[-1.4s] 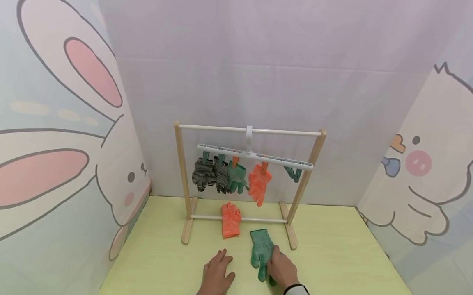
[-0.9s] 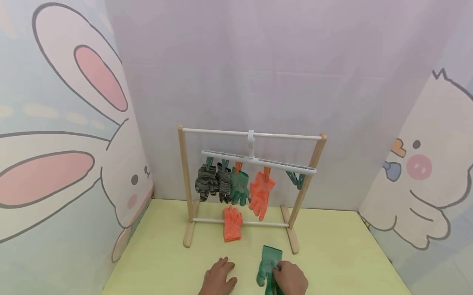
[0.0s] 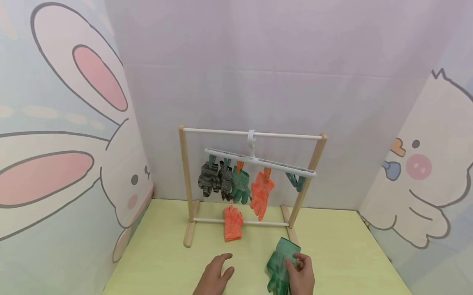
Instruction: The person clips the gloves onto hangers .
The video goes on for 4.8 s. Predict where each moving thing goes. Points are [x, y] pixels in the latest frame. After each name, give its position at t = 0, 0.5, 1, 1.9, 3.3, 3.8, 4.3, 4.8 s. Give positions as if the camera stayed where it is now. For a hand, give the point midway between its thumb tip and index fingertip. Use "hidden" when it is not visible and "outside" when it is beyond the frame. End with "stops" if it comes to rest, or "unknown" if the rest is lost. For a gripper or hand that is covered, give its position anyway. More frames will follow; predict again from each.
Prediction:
green glove: [281, 264] [287, 273] [285, 258] [284, 258] [283, 260] [274, 267] [276, 265] [283, 257]
left hand: [237, 260] [243, 254] [247, 248] [251, 245] [262, 248] [259, 252] stops
right hand: [293, 255] [300, 253] [300, 246] [302, 246] [291, 249] [280, 254] [284, 250] [291, 240]

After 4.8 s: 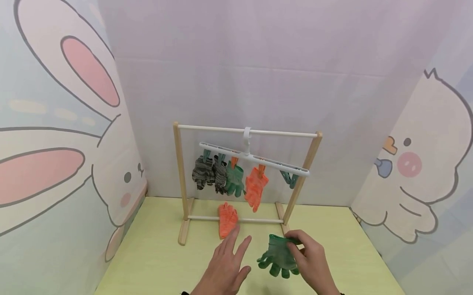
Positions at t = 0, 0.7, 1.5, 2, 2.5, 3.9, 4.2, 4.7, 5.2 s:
green glove: [280, 255] [281, 245] [280, 237] [277, 232] [277, 232] [282, 222] stops
left hand: [253, 251] [254, 241] [266, 226] [271, 219] [275, 217] [289, 175] [294, 171] [292, 169] [290, 171]
right hand: [288, 238] [291, 228] [288, 219] [285, 214] [282, 211] [286, 201] stops

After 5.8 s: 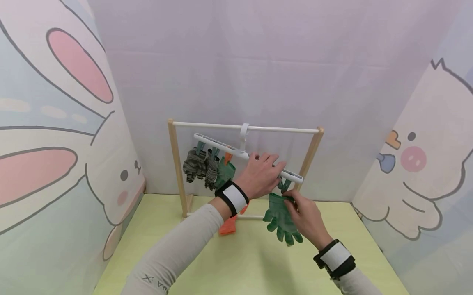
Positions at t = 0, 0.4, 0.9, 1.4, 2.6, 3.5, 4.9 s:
green glove: [281, 217] [278, 218] [278, 216] [275, 217] [266, 219] [255, 217] [253, 210]
left hand: [284, 172] [280, 175] [279, 175] [276, 175] [268, 180] stops
right hand: [286, 198] [282, 199] [281, 197] [277, 196] [268, 197] stops

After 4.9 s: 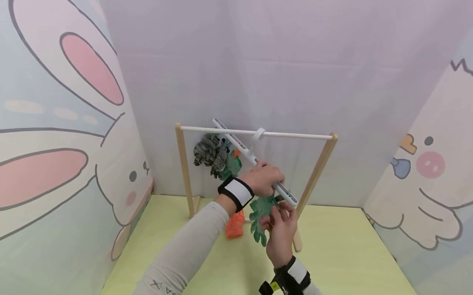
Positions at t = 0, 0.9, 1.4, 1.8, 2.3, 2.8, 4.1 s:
green glove: [261, 215] [266, 201] [267, 196] [268, 199] [271, 195] [272, 195] [279, 180]
left hand: [277, 188] [281, 186] [282, 187] [282, 187] [284, 180] [284, 176] [239, 219]
right hand: [279, 203] [282, 200] [280, 198] [282, 199] [285, 227] unknown

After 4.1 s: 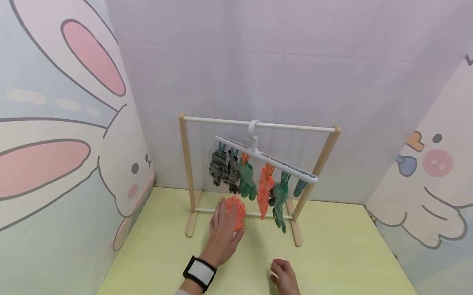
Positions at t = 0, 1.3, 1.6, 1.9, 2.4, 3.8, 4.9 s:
orange glove: [238, 212] [238, 212] [238, 212] [238, 212] [235, 220] [275, 238] [308, 230]
left hand: [242, 216] [225, 265] [226, 266] [225, 265] [225, 265] [236, 246] [258, 240]
right hand: [273, 261] [259, 265] [257, 258] [248, 241] [244, 241] [284, 230] [313, 219]

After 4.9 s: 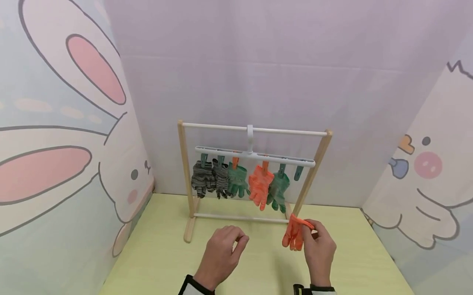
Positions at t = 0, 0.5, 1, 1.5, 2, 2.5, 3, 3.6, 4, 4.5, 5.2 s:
green glove: [279, 191] [279, 191] [279, 191] [279, 191] [279, 191] [279, 191] [279, 191] [279, 191] [279, 191] [279, 191] [280, 203]
orange glove: [295, 232] [285, 242] [286, 239] [288, 240] [288, 236] [289, 231] [282, 228] [285, 226] [285, 226] [286, 232] [297, 236]
left hand: [249, 241] [245, 237] [250, 227] [268, 232] [283, 213] [290, 190] [294, 186] [298, 178] [302, 172] [309, 163] [308, 164]
right hand: [306, 223] [295, 231] [297, 230] [299, 230] [299, 227] [297, 223] [293, 218] [295, 217] [296, 218] [297, 223] [308, 225]

